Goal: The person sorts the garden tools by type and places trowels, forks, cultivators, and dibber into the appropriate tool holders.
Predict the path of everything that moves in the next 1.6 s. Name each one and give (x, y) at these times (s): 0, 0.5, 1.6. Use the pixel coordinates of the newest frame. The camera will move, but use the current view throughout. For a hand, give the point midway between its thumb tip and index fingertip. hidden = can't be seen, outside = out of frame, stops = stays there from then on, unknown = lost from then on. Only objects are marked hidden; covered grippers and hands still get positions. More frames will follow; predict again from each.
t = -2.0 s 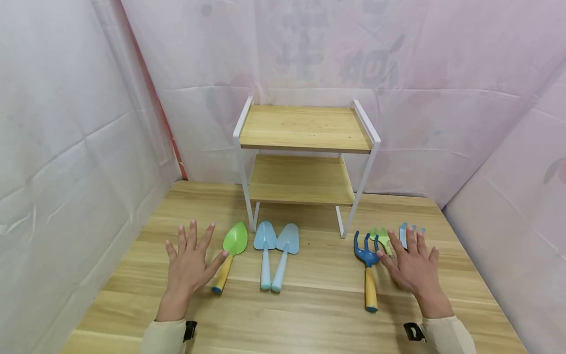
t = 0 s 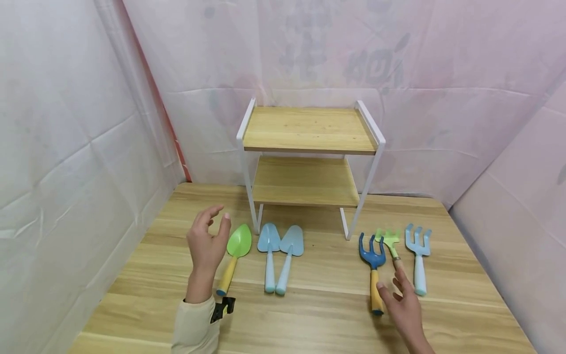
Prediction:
left hand: (228, 212) (231, 198) (246, 155)
right hand: (399, 277) (392, 286) (383, 286)

